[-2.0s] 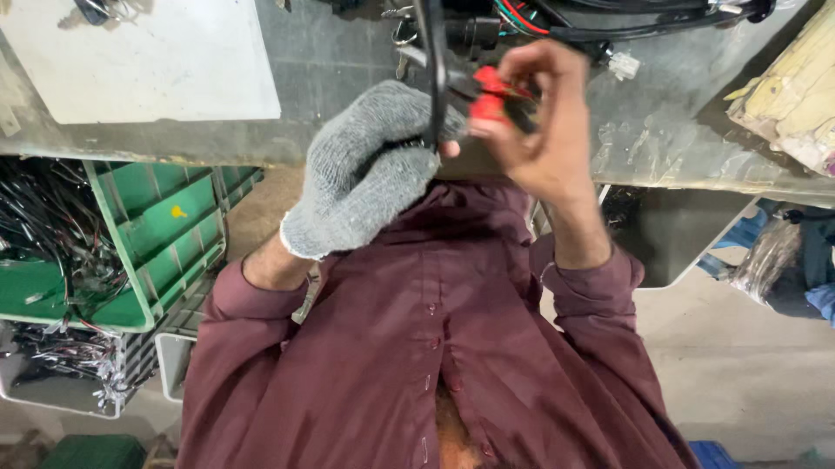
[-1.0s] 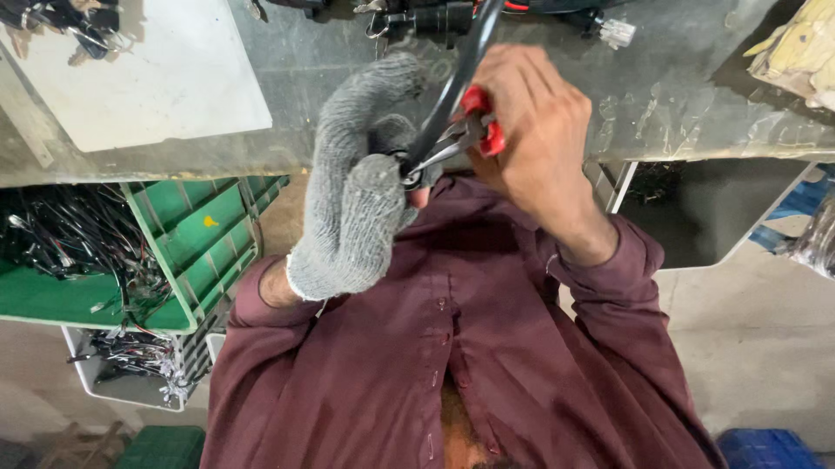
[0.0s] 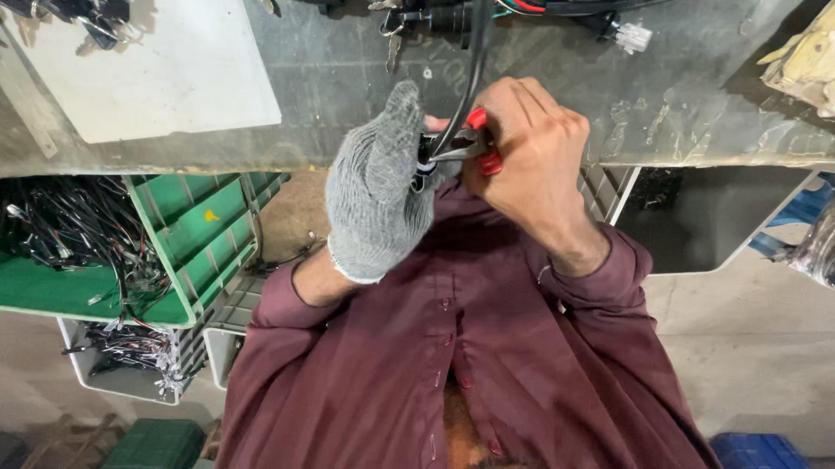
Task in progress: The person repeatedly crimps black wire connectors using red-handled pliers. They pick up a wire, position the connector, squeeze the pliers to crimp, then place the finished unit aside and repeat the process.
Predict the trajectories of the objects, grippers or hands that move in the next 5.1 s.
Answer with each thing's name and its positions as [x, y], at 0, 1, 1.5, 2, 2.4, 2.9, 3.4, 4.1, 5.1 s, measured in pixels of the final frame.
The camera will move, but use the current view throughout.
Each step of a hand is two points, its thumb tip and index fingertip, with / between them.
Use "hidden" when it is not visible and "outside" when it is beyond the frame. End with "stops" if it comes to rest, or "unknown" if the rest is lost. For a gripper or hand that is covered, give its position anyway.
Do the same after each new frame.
red-handled pliers: [479, 142] [488, 105] [493, 83] [498, 75] stops
black key switch with cable: [451, 130] [479, 168] hidden hidden hidden hidden hidden hidden hidden
black key switch with cable: hidden hidden hidden hidden [465, 122] [559, 81] [389, 169] [543, 258] [402, 129]
left hand: [441, 170]/[410, 93] [445, 230]/[460, 137] [90, 8]/outside [364, 24]/outside [480, 168]/[471, 94] [427, 127]/[438, 95] [325, 141]/[359, 121] [509, 271]/[518, 253] [462, 149]/[434, 100]
right hand: [468, 144]/[483, 119] [435, 153]/[461, 128] [502, 36]/[525, 13] outside [684, 6]/outside [537, 132]/[500, 140] [403, 202]/[409, 185] outside/[728, 316] [478, 145]/[474, 100]

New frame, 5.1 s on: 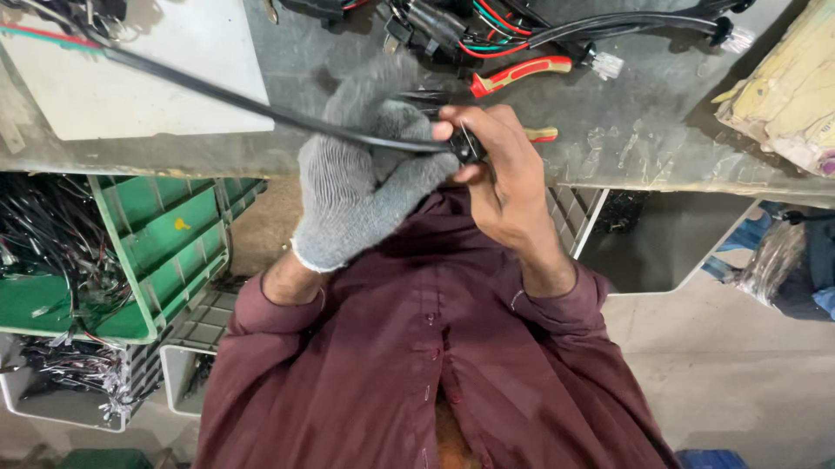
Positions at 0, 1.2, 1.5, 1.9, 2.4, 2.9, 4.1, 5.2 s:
red-handled pliers: [489, 89] [489, 89] [489, 89] [485, 110] [489, 157] [475, 154] [464, 166] [496, 86]
black key switch with cable: [391, 143] [378, 164] [441, 110] [408, 103] [449, 151] [456, 150] [451, 134] hidden
left hand: [450, 165]/[425, 117] [431, 227]/[434, 211] [436, 160]/[456, 112] [403, 151]/[413, 124] [413, 178]/[418, 120] [409, 171]/[426, 131] [408, 166]/[406, 114] [384, 70]/outside
right hand: [463, 162]/[461, 120] [433, 225]/[414, 210] [451, 179]/[468, 131] [451, 134]/[497, 82] [450, 140]/[470, 111] [429, 142]/[471, 129] [443, 173]/[468, 147] [519, 45]/[510, 8]

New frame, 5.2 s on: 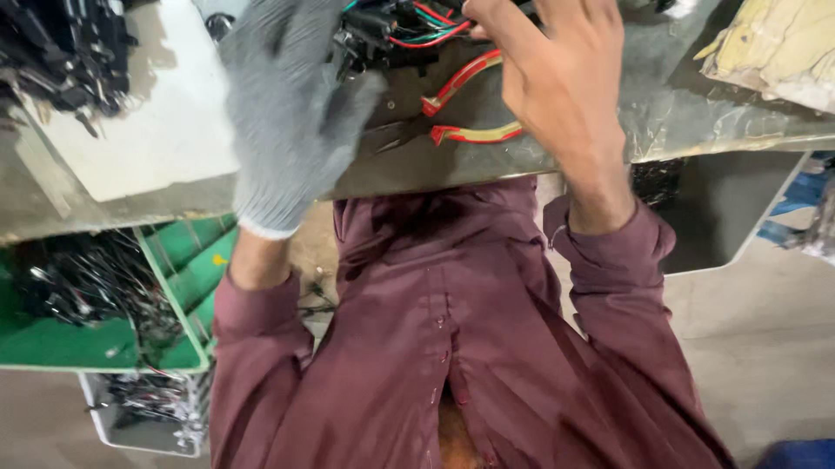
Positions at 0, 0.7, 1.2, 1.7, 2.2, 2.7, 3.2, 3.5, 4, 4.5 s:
black key switch with cable: [404, 34] [411, 149] [359, 231] [457, 176] [487, 212] [354, 142] [373, 148] [386, 119] [440, 102] [387, 186]
left hand: [360, 89]/[314, 26] [408, 166]/[356, 94] [342, 124]/[372, 111] [446, 200]/[448, 166] [459, 228]/[473, 218] [407, 146]/[397, 118] [436, 161]/[420, 134] [428, 143]/[376, 73] [440, 162]/[406, 92] [436, 238]/[444, 202]
right hand: [481, 41]/[461, 9] [525, 99]/[476, 113] [392, 245]/[391, 219] [495, 226]/[477, 195] [662, 157]/[629, 132] [432, 161]/[435, 103] [446, 153]/[445, 115] [441, 165]/[444, 110] [458, 140]/[451, 137] [463, 222]/[433, 203]

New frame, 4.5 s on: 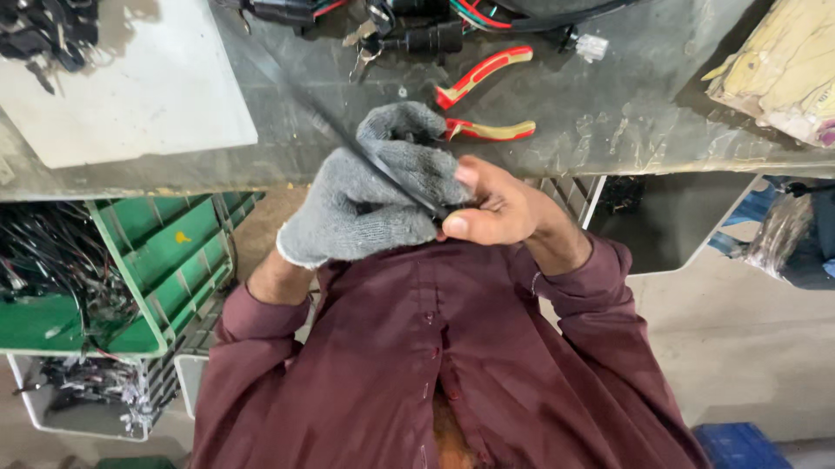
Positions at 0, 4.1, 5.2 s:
red-handled pliers: [457, 112] [457, 112] [476, 138]
black key switch with cable: [391, 180] [356, 111] [454, 143]
left hand: [436, 236]/[447, 200] [377, 161]/[365, 101] [417, 181]/[428, 114]
right hand: [458, 219]/[427, 197] [590, 353]/[725, 131] [435, 123]/[474, 116]

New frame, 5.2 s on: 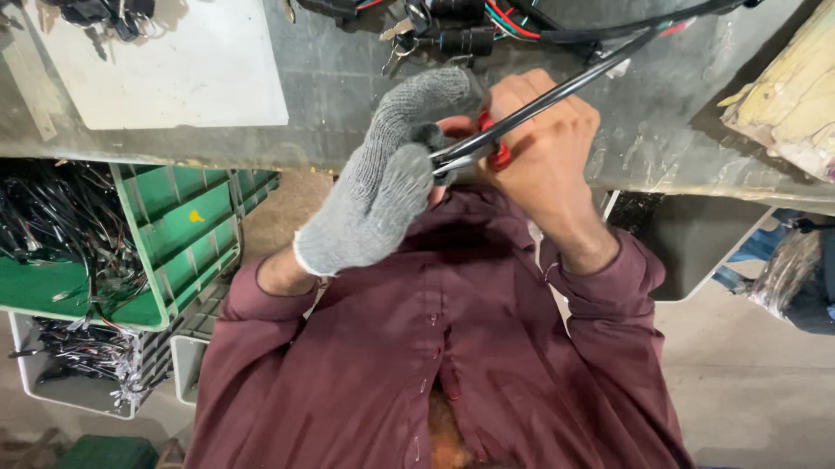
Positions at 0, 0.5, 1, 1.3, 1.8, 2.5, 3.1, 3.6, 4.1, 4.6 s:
red-handled pliers: [493, 143] [473, 139] [486, 152] [478, 155] [459, 143] [484, 105] [498, 109] stops
black key switch with cable: [472, 143] [441, 130] [460, 133] [464, 126] [475, 189] hidden hidden hidden hidden hidden
black key switch with cable: hidden hidden hidden hidden hidden hidden hidden [465, 112] [395, 197] [384, 138]
left hand: [434, 176]/[451, 114] [445, 178]/[420, 99] [430, 172]/[434, 115] [412, 171]/[423, 116] [442, 228]/[465, 147] [205, 34]/[171, 15] [347, 32]/outside [449, 163]/[462, 130] [451, 173]/[446, 115] [402, 162]/[401, 126]
right hand: [454, 126]/[493, 122] [450, 147]/[473, 117] [472, 156]/[492, 139] [460, 157]/[483, 138] [416, 151]/[458, 143] [443, 115]/[492, 65] [605, 32]/[617, 42] [537, 20]/[551, 3] [422, 241]/[386, 235] [426, 173]/[435, 156]

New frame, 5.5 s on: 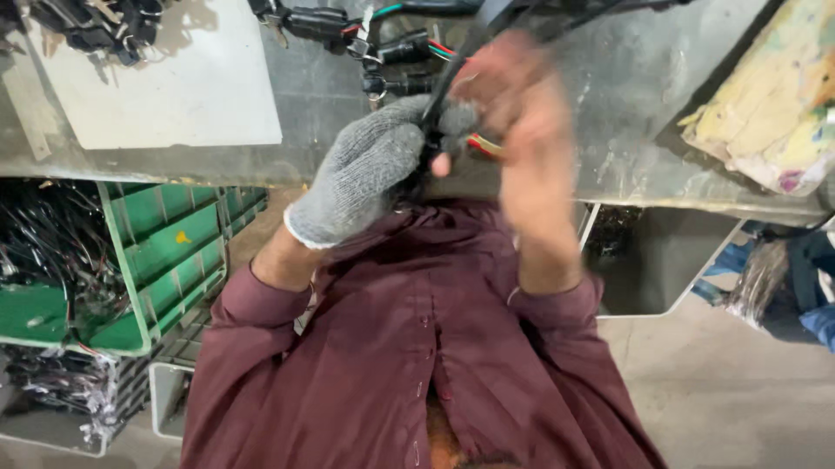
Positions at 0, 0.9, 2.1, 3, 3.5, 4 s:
red-handled pliers: [480, 141] [480, 141] [480, 141] [496, 143] [482, 146] [473, 159]
black key switch with cable: [433, 117] [415, 135] [446, 119] [460, 149] [457, 159] [454, 140]
left hand: [417, 153]/[442, 126] [451, 167]/[435, 119] [437, 170]/[450, 128] [421, 181]/[443, 120] [437, 210]/[432, 122] [413, 182]/[416, 126]
right hand: [543, 104]/[560, 58] [460, 174]/[457, 133] [445, 178]/[467, 134] [457, 154]/[475, 133] [442, 161]/[467, 133] [457, 172]/[473, 150]

